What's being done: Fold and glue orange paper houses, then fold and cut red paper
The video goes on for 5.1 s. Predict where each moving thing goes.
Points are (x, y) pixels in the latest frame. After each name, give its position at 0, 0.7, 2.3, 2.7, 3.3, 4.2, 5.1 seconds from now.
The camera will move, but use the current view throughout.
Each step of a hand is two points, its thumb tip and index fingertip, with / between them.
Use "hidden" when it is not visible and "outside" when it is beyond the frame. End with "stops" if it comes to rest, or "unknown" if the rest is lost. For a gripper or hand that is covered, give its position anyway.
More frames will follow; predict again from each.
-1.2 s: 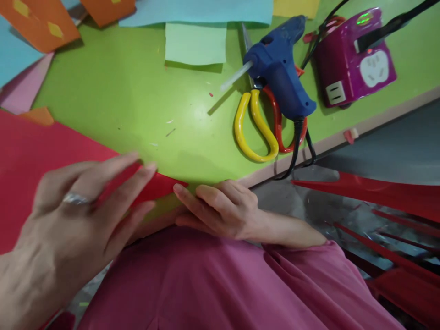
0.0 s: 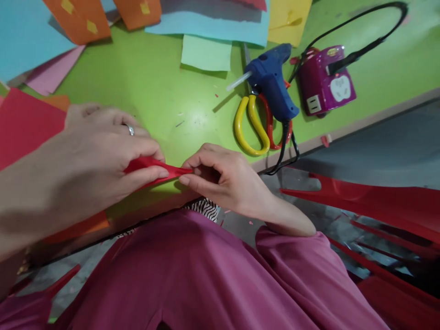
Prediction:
red paper sheet: (52, 138) (43, 139) (64, 186) (56, 177) (55, 173) (54, 173) (56, 168)
right hand: (180, 176)/(185, 176) (169, 181)/(178, 173) (184, 167)/(186, 174) (182, 164)/(186, 172) (180, 164)/(186, 171) (180, 161)/(188, 168) (183, 161)/(191, 169)

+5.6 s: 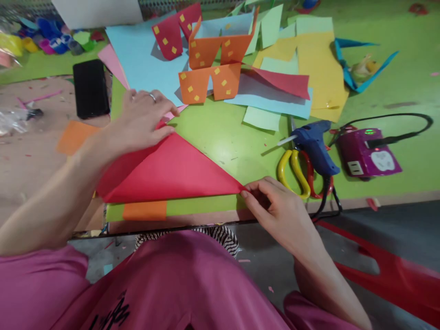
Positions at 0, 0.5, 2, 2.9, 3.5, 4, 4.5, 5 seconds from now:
red paper sheet: (165, 169) (156, 164) (155, 152) (157, 150) (157, 151) (161, 154) (159, 156) (154, 155)
left hand: (177, 126)/(176, 121) (197, 231)/(218, 204) (191, 204)/(214, 179) (195, 219)/(209, 174) (196, 215)/(211, 177) (195, 215)/(216, 177) (203, 218)/(213, 177) (219, 246)/(216, 186)
right hand: (244, 188)/(246, 196) (244, 188)/(246, 197) (242, 191)/(241, 182) (219, 209)/(216, 188) (220, 225)/(213, 203) (236, 227)/(234, 200) (225, 221)/(230, 194) (226, 209)/(232, 193)

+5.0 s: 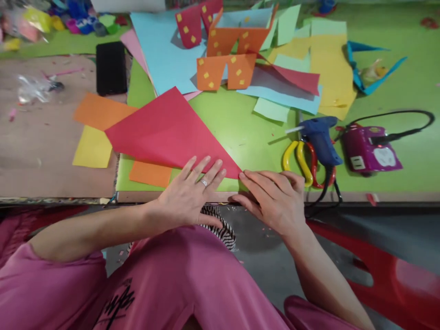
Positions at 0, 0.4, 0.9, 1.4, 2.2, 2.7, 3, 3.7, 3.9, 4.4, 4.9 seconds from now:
left hand: (221, 226)/(224, 170) (186, 212)/(183, 156) (148, 195)/(139, 145) (221, 223)/(209, 165) (144, 196)/(133, 151) (142, 167)/(138, 132) (209, 203)/(198, 155) (151, 193)/(142, 143) (154, 195)/(143, 141) (158, 190)/(158, 152) (155, 189)/(157, 151)
right hand: (232, 191)/(240, 176) (232, 191)/(240, 177) (232, 192)/(240, 176) (235, 188)/(236, 173) (235, 186)/(234, 171) (231, 188)/(235, 171) (235, 189)/(236, 173) (241, 194)/(243, 179) (229, 194)/(238, 171) (173, 191)/(190, 160) (234, 201)/(251, 182)

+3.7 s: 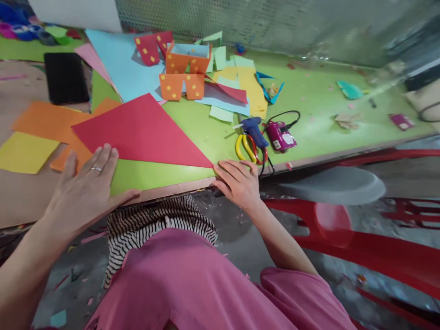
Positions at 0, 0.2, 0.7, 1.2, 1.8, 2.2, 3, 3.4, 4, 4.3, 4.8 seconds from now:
red paper sheet: (141, 134) (141, 133) (141, 131) (141, 133) (145, 133) (149, 138) (153, 154) (169, 167) stops
left hand: (136, 191)/(116, 147) (139, 192)/(118, 144) (140, 189)/(136, 153) (138, 189)/(135, 152) (119, 165)/(115, 150) (110, 154)/(89, 132) (100, 164)/(93, 164) (108, 188)/(128, 182) (123, 194)/(132, 190) stops
right hand: (213, 179)/(213, 167) (205, 180)/(208, 161) (156, 188)/(167, 158) (210, 184)/(219, 168) (174, 135)/(180, 121) (159, 125)/(162, 114) (191, 152)/(186, 156) (204, 160)/(201, 156) (200, 151)/(204, 155) (193, 150)/(195, 153) (188, 151)/(182, 148)

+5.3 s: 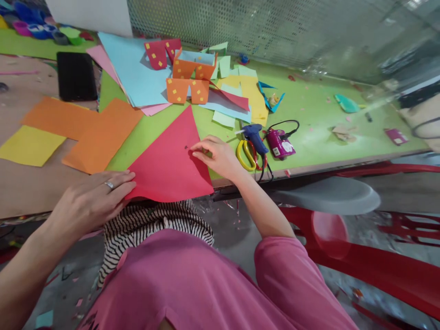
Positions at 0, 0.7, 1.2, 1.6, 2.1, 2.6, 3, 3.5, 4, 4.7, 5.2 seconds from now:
red paper sheet: (172, 165) (171, 166) (172, 165) (170, 161) (168, 155) (163, 160) (165, 151) (159, 143) (164, 141) (162, 137) (163, 142)
left hand: (125, 191)/(136, 183) (123, 192)/(135, 184) (124, 191)/(136, 184) (123, 189)/(136, 179) (121, 180)/(125, 176) (99, 184)/(120, 170) (113, 174)/(123, 168) (122, 154)/(112, 160) (129, 145)/(119, 146) (172, 185)/(164, 149) (174, 189)/(158, 153)
right hand: (192, 152)/(190, 152) (191, 152)/(188, 149) (188, 154)/(186, 150) (205, 155)/(196, 155) (201, 174)/(191, 168) (197, 173)/(186, 156) (194, 156)/(190, 158) (190, 149)/(205, 157) stops

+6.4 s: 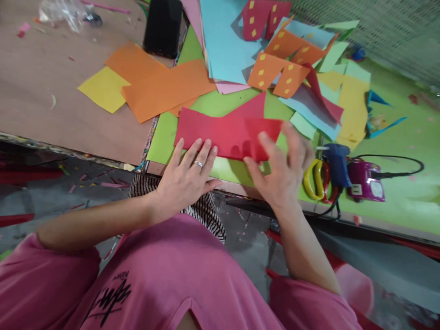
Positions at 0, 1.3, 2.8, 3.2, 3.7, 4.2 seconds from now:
left hand: (217, 178)/(217, 148) (174, 145)/(171, 148) (185, 177)/(192, 149) (189, 186)/(198, 152) (210, 192)/(215, 151) (208, 191)/(218, 152)
right hand: (242, 158)/(250, 142) (227, 169)/(221, 155) (226, 170)/(217, 155) stops

